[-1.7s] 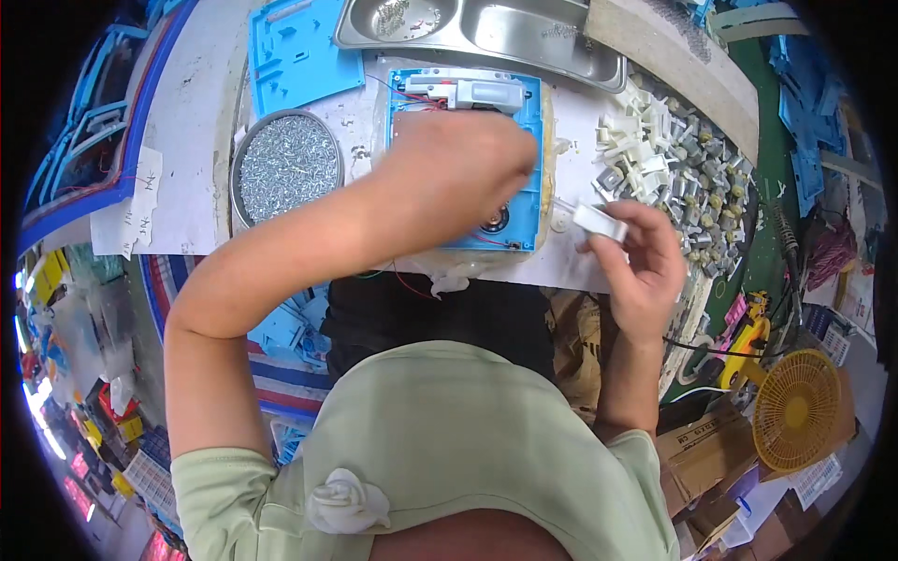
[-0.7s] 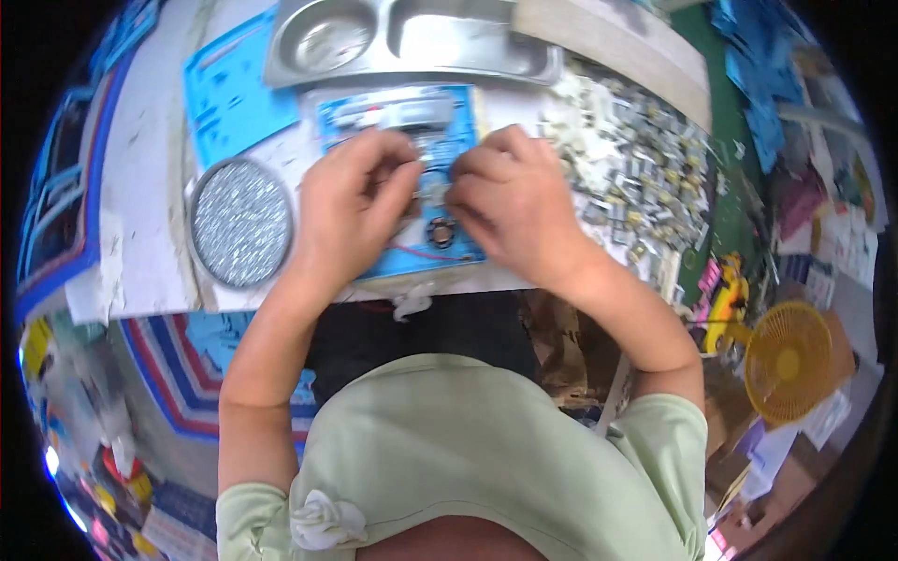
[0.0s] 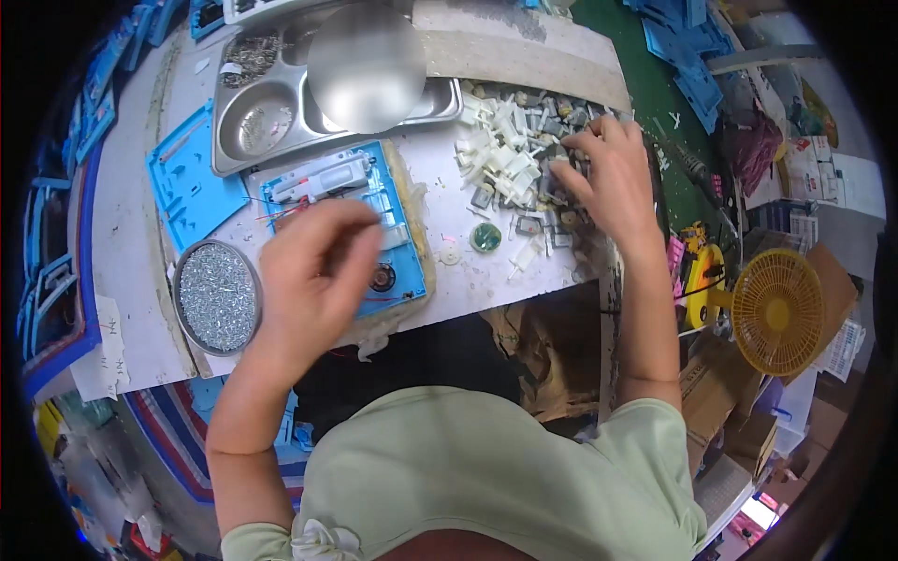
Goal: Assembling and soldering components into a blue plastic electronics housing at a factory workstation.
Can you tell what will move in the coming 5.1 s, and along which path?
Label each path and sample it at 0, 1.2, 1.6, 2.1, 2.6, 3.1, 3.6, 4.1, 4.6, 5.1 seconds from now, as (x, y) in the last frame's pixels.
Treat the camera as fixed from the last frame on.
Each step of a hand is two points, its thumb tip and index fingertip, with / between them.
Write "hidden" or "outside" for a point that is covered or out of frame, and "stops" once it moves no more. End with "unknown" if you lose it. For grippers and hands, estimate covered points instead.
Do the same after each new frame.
small metal motor: hidden (541, 231) (527, 217) (484, 233) (432, 269) (431, 284) (449, 266) (466, 249) (389, 195) (387, 200)
left hand: (371, 236)/(369, 217) (519, 36)/(512, 30) (527, 18)/(514, 12) (417, 269)/(424, 256) (412, 304)/(399, 261) (400, 302)/(393, 285) (389, 314)/(379, 299) (362, 237)/(355, 214) (359, 289)/(364, 268) (271, 228)/(260, 213)
right hand: (561, 169)/(572, 150) (574, 249)/(534, 202) (538, 242)/(533, 202) (504, 240)/(484, 215) (439, 294)/(418, 245) (431, 300)/(416, 258) (422, 310)/(404, 301) (463, 259)/(461, 240) (396, 209)/(388, 183) (398, 199)/(385, 177)

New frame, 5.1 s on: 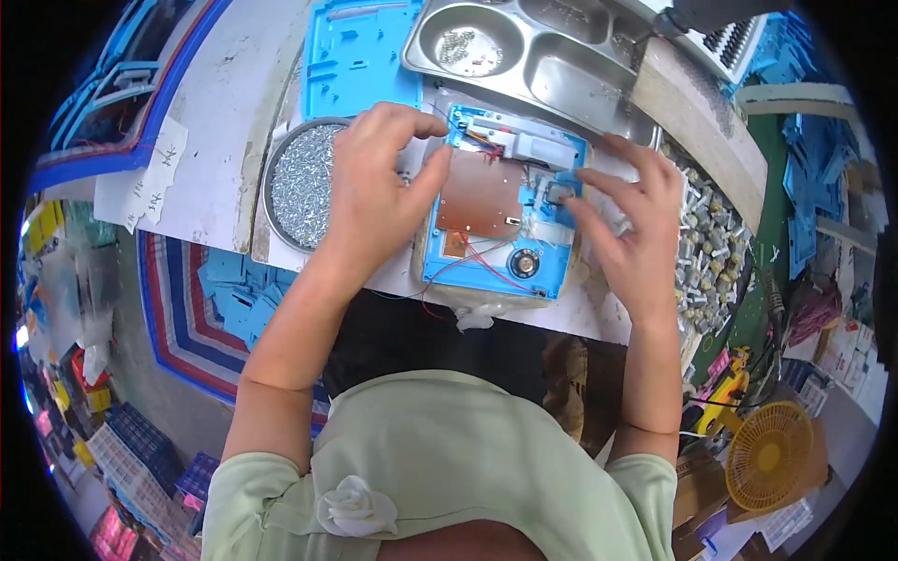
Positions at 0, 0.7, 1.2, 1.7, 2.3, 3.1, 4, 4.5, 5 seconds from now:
black soldering iron: (783, 323) (783, 323) (783, 323) (783, 323) (783, 323) (783, 323) (783, 323) (776, 330) (683, 280)
red and blue wire pair: (478, 142) (508, 164) (545, 172) (536, 167) (538, 155) (512, 147) (511, 116) stops
left hand: (441, 150)/(438, 129) (511, 169)/(507, 159) (535, 180)/(538, 169) (517, 174)/(518, 167) (514, 170)/(516, 160) (500, 170)/(510, 147) (555, 194)/(559, 185) (543, 194)/(555, 184) (543, 189)/(553, 178)
right hand: (577, 202)/(579, 177) (545, 184)/(555, 176) (558, 185)/(567, 177) (547, 184)/(550, 156) (542, 175)/(550, 164) (570, 185)/(579, 177) (715, 292)/(724, 287) (780, 350)/(778, 345) (663, 305)/(676, 288)

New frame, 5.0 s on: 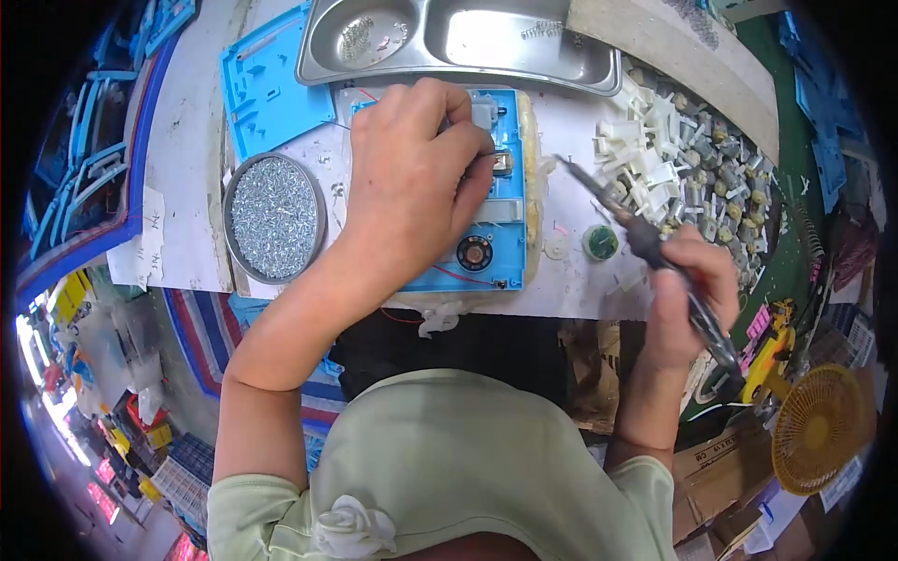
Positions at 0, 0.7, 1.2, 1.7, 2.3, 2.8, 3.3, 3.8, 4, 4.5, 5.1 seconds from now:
black soldering iron: (651, 245) (593, 219) (606, 220) (629, 227) (602, 242) (591, 240) (590, 243) (597, 245) (593, 246) (603, 247) (623, 249)
left hand: (476, 162)/(479, 147) (477, 160)/(480, 144) (479, 160)/(482, 145) (475, 162)/(481, 145) (473, 180)/(488, 169) (472, 182)/(487, 172) stops
right hand: (656, 273)/(672, 247) (599, 249)/(614, 223) (614, 250)/(628, 223) (630, 252)/(647, 225) (606, 271)/(626, 246) (597, 271)/(615, 244) (596, 273)/(614, 248) (600, 274)/(622, 248) (595, 274)/(615, 247) (608, 274)/(627, 249) (613, 278)/(636, 252)

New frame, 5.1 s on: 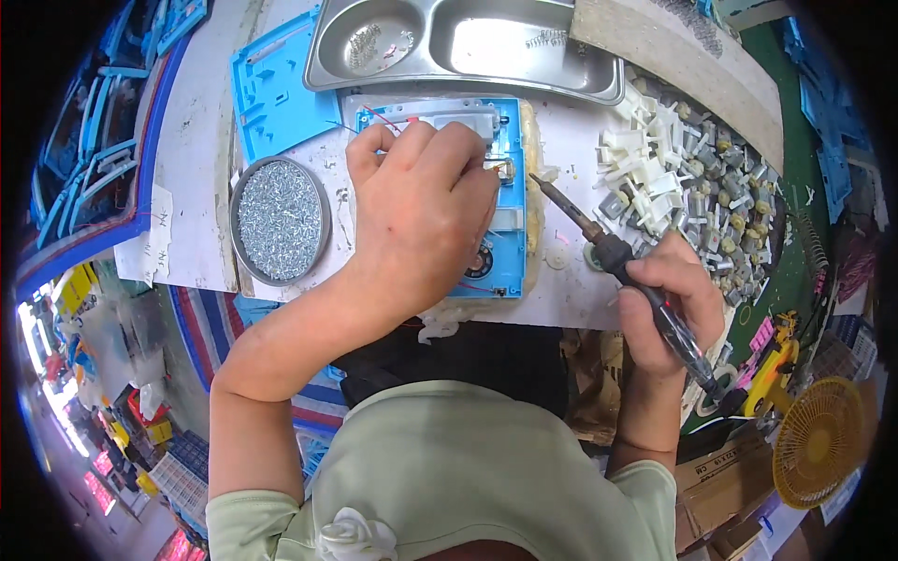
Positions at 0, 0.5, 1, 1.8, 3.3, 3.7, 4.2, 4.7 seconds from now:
black soldering iron: (617, 257) (620, 258) (621, 258) (622, 256) (480, 88) (439, 111) (512, 90) (577, 163)
red and blue wire pair: (379, 118) (379, 118) (379, 118) hidden (442, 148) (424, 142) (436, 149) (445, 144)
left hand: (473, 193)/(487, 184) (474, 191)/(486, 185) (475, 190)/(488, 185) (461, 183)/(484, 146) (440, 162)/(437, 150) (435, 161)/(439, 137) (430, 163)/(421, 156) (433, 151)/(416, 152)
right hand: (613, 288)/(637, 262) (615, 287)/(637, 264) (617, 288)/(638, 262) (619, 287)/(640, 263) (464, 159)/(472, 89) (448, 165)/(424, 124) (491, 159)/(502, 97) (552, 225)/(590, 171)

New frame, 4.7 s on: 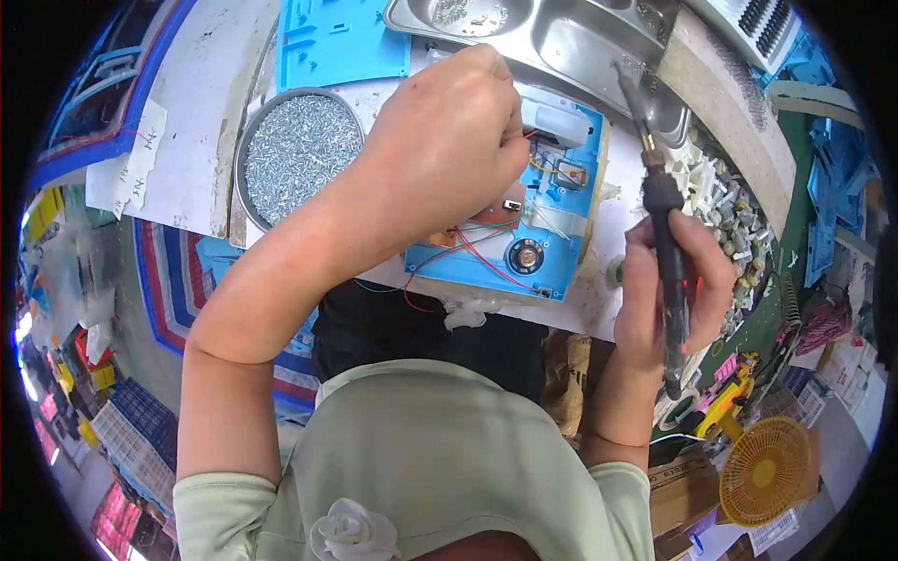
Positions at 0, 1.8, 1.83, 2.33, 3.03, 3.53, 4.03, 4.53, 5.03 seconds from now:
black soldering iron: (662, 201) (618, 241) (618, 242) (605, 233) (605, 228) (608, 228) (609, 231) (621, 241) (609, 235)
right hand: (619, 245)/(675, 213) (602, 266)/(628, 247) (602, 266)/(627, 246) (593, 259)/(613, 239) (591, 255)/(613, 229) (595, 253)/(617, 230) (596, 257)/(617, 233) (607, 268)/(630, 244) (598, 258)/(619, 237)

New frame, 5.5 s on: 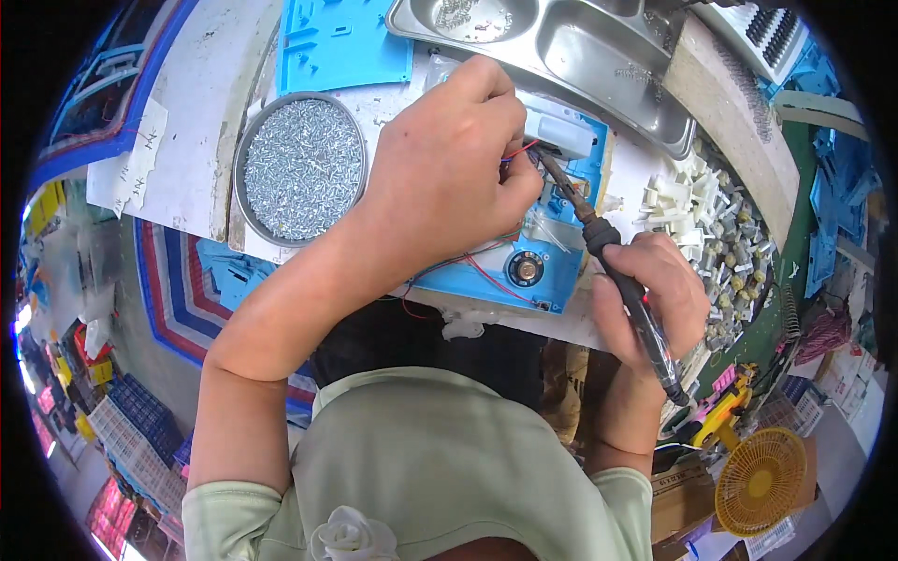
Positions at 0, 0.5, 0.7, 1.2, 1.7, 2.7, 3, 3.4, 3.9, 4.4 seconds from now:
black soldering iron: (605, 243) (607, 247) (610, 250) (624, 255) (681, 280) (622, 330) (612, 325) (608, 319) (640, 332) (640, 329)
left hand: (511, 151)/(497, 147) (514, 151)/(497, 147) (514, 151)/(498, 147) (511, 152)/(497, 147) (530, 241)/(557, 224) (504, 243)/(519, 234) (506, 243)/(519, 236) (508, 246)/(522, 236) (506, 242)/(528, 231) (511, 245)/(525, 241)
right hand: (592, 270)/(615, 247) (593, 273)/(616, 253) (598, 277)/(621, 257) (607, 284)/(635, 261) (659, 314)/(698, 288) (620, 350)/(639, 331) (608, 343)/(625, 327) (607, 338)/(622, 319) (639, 350)/(654, 330) (639, 347)/(656, 327)

